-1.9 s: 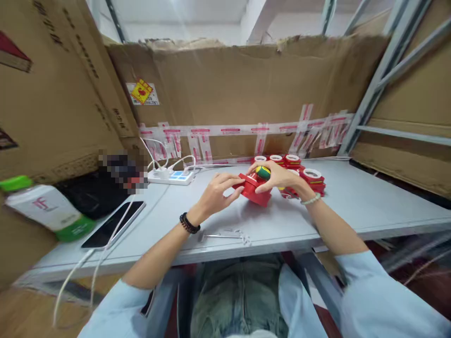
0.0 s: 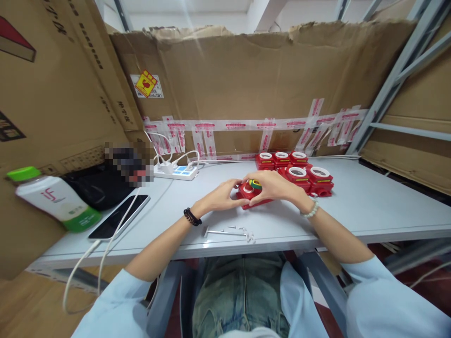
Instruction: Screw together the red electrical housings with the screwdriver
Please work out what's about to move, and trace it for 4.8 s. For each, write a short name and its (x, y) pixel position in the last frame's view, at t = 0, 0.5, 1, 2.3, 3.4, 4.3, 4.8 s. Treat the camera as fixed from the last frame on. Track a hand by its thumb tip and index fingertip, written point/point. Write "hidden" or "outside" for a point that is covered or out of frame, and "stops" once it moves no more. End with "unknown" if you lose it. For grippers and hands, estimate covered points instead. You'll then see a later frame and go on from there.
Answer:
green and yellow screwdriver: (256, 186) (268, 184) (247, 195) (267, 170) (248, 169) stops
left hand: (248, 202)/(245, 183) (251, 202)/(247, 186) (247, 201)/(242, 195) (252, 203)/(246, 186) stops
right hand: (249, 204)/(244, 185) (255, 158)/(255, 160) (239, 179)/(246, 181) (268, 150)/(273, 155) (244, 158)/(242, 144) (252, 161)/(243, 143) (251, 158)/(242, 147)

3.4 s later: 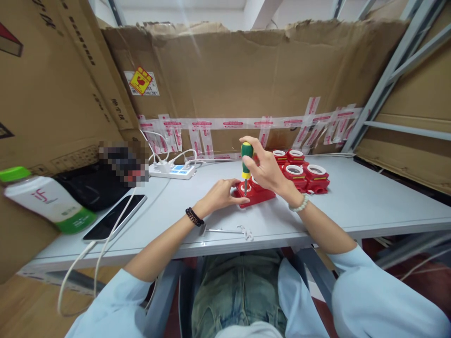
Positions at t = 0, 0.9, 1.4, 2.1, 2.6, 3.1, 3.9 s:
right hand: (243, 156)/(240, 142) (250, 159)/(241, 141) (249, 156)/(240, 145) (248, 157)/(242, 143) (249, 161)/(242, 143) (246, 167)/(244, 148) (241, 166)/(245, 146)

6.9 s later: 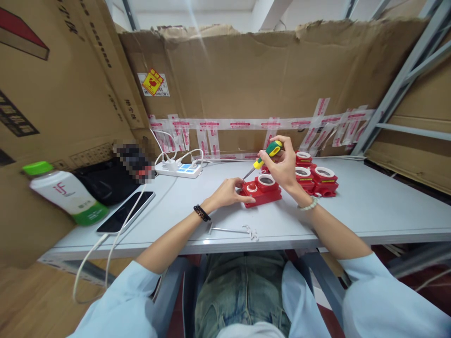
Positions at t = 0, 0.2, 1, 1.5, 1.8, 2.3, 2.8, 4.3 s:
green and yellow screwdriver: (263, 158) (263, 159) (262, 159) (261, 162) (261, 162) (261, 161) (252, 161) (249, 159)
right hand: (260, 153)/(271, 142) (260, 153)/(270, 143) (260, 154)/(270, 145) (258, 157)/(266, 147) (257, 158)/(264, 148) (258, 156)/(266, 146) (244, 155)/(249, 142) (246, 153)/(244, 137)

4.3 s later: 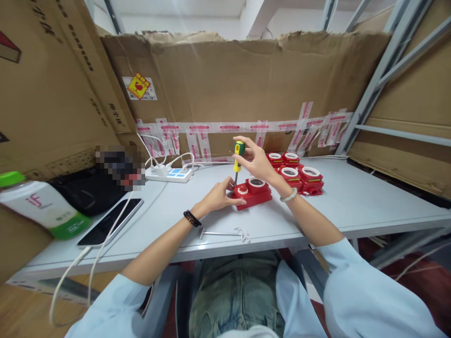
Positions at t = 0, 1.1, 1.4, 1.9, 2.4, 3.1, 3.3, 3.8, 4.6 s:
red electrical housing with white rings: (252, 193) (252, 193) (252, 194) (252, 193) (252, 194) (251, 193) (249, 194) (262, 184) (244, 189)
green and yellow screwdriver: (238, 161) (240, 160) (240, 162) (239, 161) (241, 162) (270, 157) (263, 182) (267, 175) (256, 179)
left hand: (245, 202)/(235, 189) (244, 202)/(236, 188) (245, 202)/(236, 189) (245, 202)/(235, 189) (244, 202)/(236, 189) (235, 197)/(238, 182) (229, 190)/(232, 177) (231, 193)/(233, 184) (235, 194)/(234, 181)
right hand: (235, 156)/(233, 140) (237, 156)/(235, 139) (236, 157)/(236, 140) (236, 158)/(236, 143) (237, 160)/(237, 144) (256, 162)/(259, 159) (251, 192)/(253, 176) (261, 180)/(269, 173) (248, 188)/(247, 173)

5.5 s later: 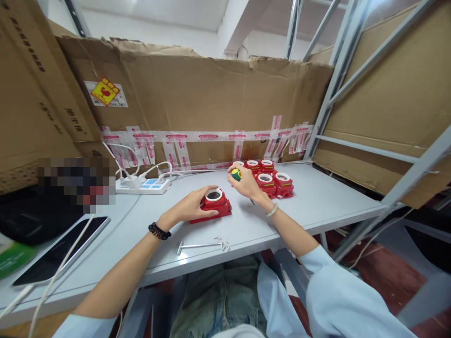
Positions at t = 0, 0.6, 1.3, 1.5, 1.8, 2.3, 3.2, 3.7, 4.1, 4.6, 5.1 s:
green and yellow screwdriver: (238, 177) (234, 179) (248, 180) (246, 179) (241, 179) (238, 180) (237, 180) (235, 179) (228, 175) stops
left hand: (218, 212)/(219, 188) (218, 211)/(219, 187) (218, 211)/(220, 189) (219, 211)/(220, 189) (220, 211)/(221, 189) (221, 212)/(222, 190) (221, 212)/(221, 189) (221, 212)/(222, 190) (221, 212)/(221, 190) (221, 212)/(222, 191) (235, 194)/(233, 195)
right hand: (229, 177)/(228, 174) (227, 182)/(225, 179) (241, 162)/(246, 171) (247, 157)/(249, 167) (243, 158)/(244, 168) (236, 160)/(239, 166) (234, 159)/(239, 165) (229, 159)/(235, 166) (219, 161)/(226, 161) (214, 172)/(218, 165) (218, 170)/(220, 162)

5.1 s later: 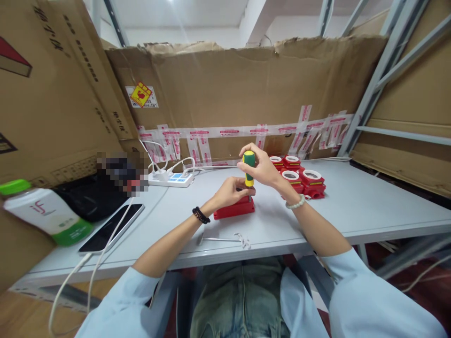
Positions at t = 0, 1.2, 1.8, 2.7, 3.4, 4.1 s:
green and yellow screwdriver: (249, 172) (249, 171) (248, 170) (272, 151) (259, 158) (261, 162)
thin white rod with branched ends: (225, 240) (225, 240) (225, 240) (225, 240) (229, 240) (238, 234)
left hand: (257, 192)/(254, 194) (256, 189)/(251, 189) (255, 188)/(251, 189) (243, 193)/(246, 194) (225, 240)/(227, 236) (242, 217)/(241, 209)
right hand: (240, 166)/(242, 158) (238, 165)/(241, 157) (239, 165)/(243, 155) (266, 141)/(272, 134) (250, 160)/(253, 158) (251, 150)/(261, 155)

